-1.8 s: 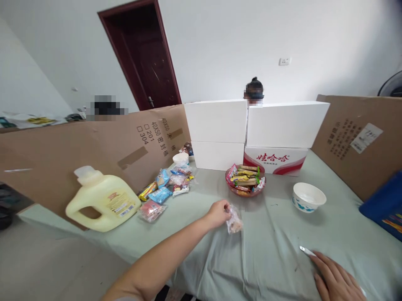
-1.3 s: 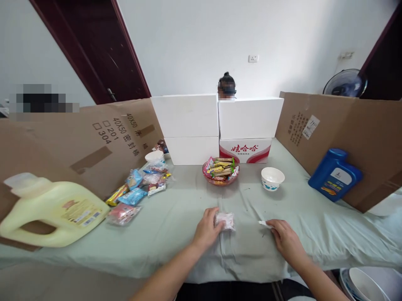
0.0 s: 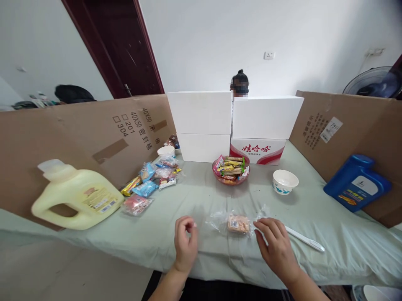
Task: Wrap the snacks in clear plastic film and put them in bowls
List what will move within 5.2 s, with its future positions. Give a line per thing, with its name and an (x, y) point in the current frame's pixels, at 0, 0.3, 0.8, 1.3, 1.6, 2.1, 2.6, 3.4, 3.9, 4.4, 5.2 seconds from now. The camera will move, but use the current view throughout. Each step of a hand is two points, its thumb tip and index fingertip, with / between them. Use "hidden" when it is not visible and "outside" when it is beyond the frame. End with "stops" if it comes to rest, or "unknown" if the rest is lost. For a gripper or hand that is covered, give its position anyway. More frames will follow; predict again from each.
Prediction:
small orange snack packet: (239, 224) (239, 224) (239, 224) (232, 198) (237, 174) (233, 172) stops
clear plastic film sheet: (236, 222) (237, 217) (238, 232) (235, 232) (235, 232) (236, 232) (236, 236) (231, 219) (227, 212) (230, 224) (233, 226)
left hand: (200, 226)/(201, 224) (227, 221)/(229, 211) (226, 249)/(231, 245) (230, 205)/(232, 193) (237, 174)/(237, 171) (225, 223)/(228, 213) (201, 262)/(208, 261) (204, 217)/(206, 223) (202, 214)/(202, 215) (200, 219)/(199, 219) (237, 245)/(240, 224)
right hand: (256, 234)/(250, 227) (246, 221)/(243, 212) (262, 246)/(255, 243) (252, 221)/(251, 209) (253, 221)/(251, 208) (254, 219)/(255, 208) (270, 275)/(261, 270) (255, 207)/(252, 211) (251, 199)/(251, 203) (260, 221)/(259, 213) (257, 229)/(257, 217)

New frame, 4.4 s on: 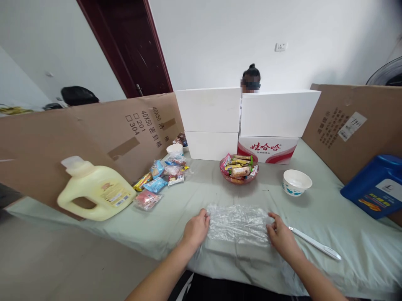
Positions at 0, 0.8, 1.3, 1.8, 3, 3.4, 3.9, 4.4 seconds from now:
clear plastic film sheet: (238, 225) (241, 227) (242, 232) (247, 227) (247, 232) (266, 259) (254, 238) (248, 234)
left hand: (207, 217)/(207, 217) (244, 246)/(248, 225) (211, 254)/(219, 227) (215, 224)/(213, 233) (237, 238)/(238, 225) (252, 241)/(257, 232) (253, 254)/(252, 227) (251, 242)/(249, 243)
right hand: (269, 223)/(268, 214) (266, 231)/(266, 219) (268, 267)/(267, 236) (278, 235)/(273, 235) (267, 266)/(267, 237) (307, 294)/(299, 291) (251, 215)/(249, 217) (249, 217)/(250, 218)

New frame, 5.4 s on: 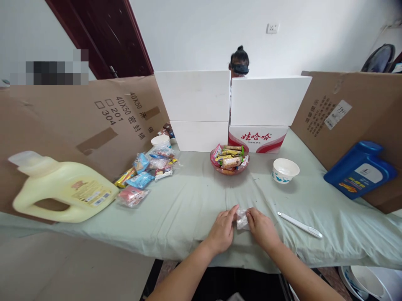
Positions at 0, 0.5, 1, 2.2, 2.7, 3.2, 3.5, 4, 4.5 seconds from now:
white utility knife: (300, 225) (300, 225) (300, 225) (300, 225) (300, 225) (300, 225) (300, 228) (255, 212) (295, 220)
red and white snack packet: (163, 173) (163, 173) (163, 173) (163, 173) (171, 173) (211, 202) (239, 208) (235, 220) (238, 217)
clear plastic film sheet: hidden hidden hidden (160, 173) (170, 173) (210, 202) (239, 207) (235, 219) (239, 216)
left hand: (231, 225)/(239, 206) (237, 223)/(241, 221) (225, 220)/(231, 217) (186, 189)/(187, 181) (172, 180)/(169, 171) (212, 201)/(208, 186) (230, 214)/(239, 213) (229, 226)/(230, 224) (230, 227)/(231, 216)
right hand: (248, 214)/(247, 218) (253, 208)/(254, 207) (236, 244)/(233, 219) unknown

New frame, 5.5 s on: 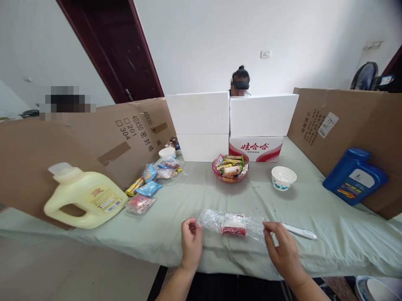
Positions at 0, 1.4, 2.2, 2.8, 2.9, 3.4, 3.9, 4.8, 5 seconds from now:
red and white snack packet: (234, 226) (236, 226) (216, 156) (229, 159) stops
clear plastic film sheet: (231, 224) (239, 231) (223, 223) (226, 226) (228, 224) (228, 231) (229, 234) (226, 231) (223, 227)
left hand: (199, 224)/(196, 223) (230, 236)/(236, 219) (217, 157)/(215, 157) (227, 217)/(228, 205) (217, 213)/(217, 204) (195, 250)/(199, 250) (198, 231)/(197, 232) (196, 213)/(196, 219) (196, 212)/(197, 214)
right hand: (265, 234)/(261, 226) (253, 229)/(246, 218) (244, 221)/(238, 219) (236, 231)/(239, 208) (241, 229)/(245, 208) (259, 258)/(251, 261) (262, 252)/(256, 247) (254, 224)/(252, 221) (248, 210)/(245, 208)

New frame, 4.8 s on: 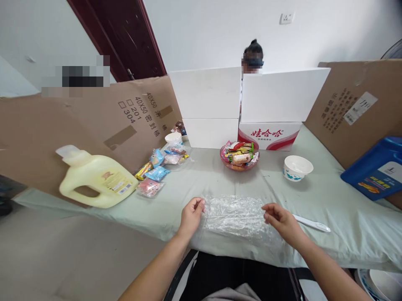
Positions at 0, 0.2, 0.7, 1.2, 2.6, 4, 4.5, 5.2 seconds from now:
clear plastic film sheet: (235, 218) (231, 213) (233, 213) (234, 214) (238, 209) (251, 228) (248, 211) (249, 214)
left hand: (204, 200)/(204, 205) (203, 198)/(205, 200) (226, 208)/(228, 205) (235, 215)/(232, 197) (210, 197)/(211, 194) (247, 226)/(251, 222) (238, 227)/(246, 229) (252, 234)/(250, 229)
right hand: (264, 213)/(261, 210) (257, 199)/(254, 197) (254, 201)/(253, 200) (235, 224)/(236, 202) (266, 207)/(268, 203) (256, 251)/(248, 252) (246, 194)/(242, 191) (245, 192)/(245, 191)

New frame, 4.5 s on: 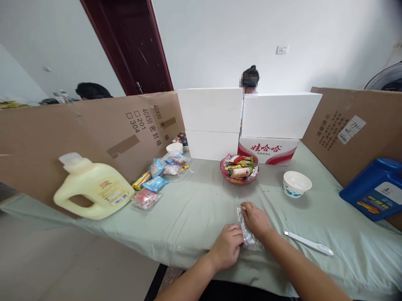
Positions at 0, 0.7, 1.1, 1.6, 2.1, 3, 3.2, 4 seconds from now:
clear plastic film sheet: (247, 228) (249, 231) (246, 234) (250, 238) (251, 233) (276, 200) (293, 171) hidden
left hand: (238, 246)/(246, 249) (252, 255)/(250, 249) (253, 260)/(251, 255) (246, 253)/(248, 258) (244, 224)/(245, 223) (226, 218)/(228, 222) stops
right hand: (245, 209)/(241, 206) (245, 207)/(244, 206) (243, 218)/(239, 218) (255, 266)/(247, 252) (256, 227)/(254, 219) (286, 211)/(271, 199) (295, 176)/(294, 169) (249, 192)/(250, 192)

